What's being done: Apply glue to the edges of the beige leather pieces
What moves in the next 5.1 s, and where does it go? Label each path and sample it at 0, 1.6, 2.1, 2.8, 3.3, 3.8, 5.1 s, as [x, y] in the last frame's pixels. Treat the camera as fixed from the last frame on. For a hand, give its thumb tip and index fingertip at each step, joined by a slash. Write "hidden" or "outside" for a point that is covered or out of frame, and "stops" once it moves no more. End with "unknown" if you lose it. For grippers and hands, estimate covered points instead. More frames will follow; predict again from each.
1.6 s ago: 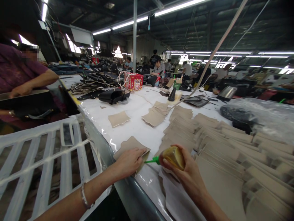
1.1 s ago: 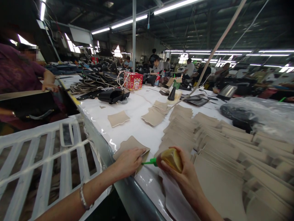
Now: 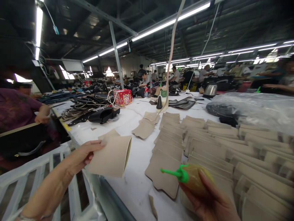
glue bottle with green nozzle: [195, 180] hidden [197, 186] [192, 189] [188, 184] [154, 169] [154, 167]
beige leather piece: [111, 157] [141, 133] stops
beige leather piece: [109, 134] [110, 136] [117, 185] [116, 179] [117, 174] stops
left hand: [108, 145]/[108, 146] [111, 143]/[112, 141] [110, 169]/[113, 177] [128, 195]/[128, 183] [126, 178]/[135, 167] [129, 175]/[137, 174] [129, 175]/[138, 170]

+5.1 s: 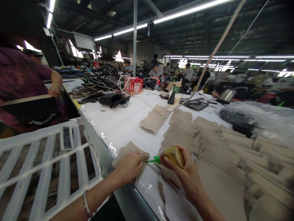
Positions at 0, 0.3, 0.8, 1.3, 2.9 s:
glue bottle with green nozzle: [171, 158] [170, 164] [168, 171] [170, 167] [171, 169]
right hand: [165, 158]/[172, 150] [165, 163]/[170, 154] [164, 168]/[168, 159] [164, 167]/[170, 157] [166, 167]/[172, 156]

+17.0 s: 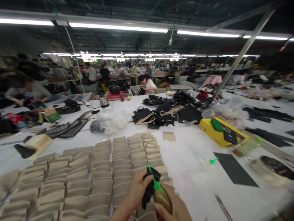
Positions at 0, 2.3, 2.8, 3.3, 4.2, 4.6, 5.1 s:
glue bottle with green nozzle: [161, 198] [172, 218] [166, 199] [164, 195] [166, 192] [171, 191] [176, 195]
black cloth scrap: [149, 185] [162, 194] [154, 179] [154, 180] [154, 181] [158, 188] [144, 173]
left hand: [156, 176]/[159, 178] [168, 203]/[171, 199] [161, 177]/[158, 177] unknown
right hand: [158, 205]/[158, 187] [173, 203]/[163, 218] [162, 201]/[166, 188] [161, 197]/[165, 185] [163, 196]/[166, 181] [168, 195]/[170, 180] [174, 189]/[175, 179]

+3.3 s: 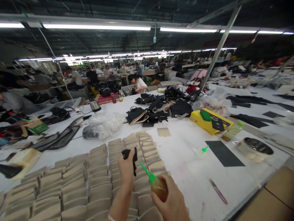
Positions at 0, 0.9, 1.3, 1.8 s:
glue bottle with green nozzle: [158, 187] [159, 184] [164, 181] [169, 184]
black cloth scrap: [146, 175] [147, 176] [152, 182] [137, 170]
right hand: [155, 189]/[158, 178] [157, 188]/[159, 173] [162, 186]/[162, 172] [166, 180]/[167, 170]

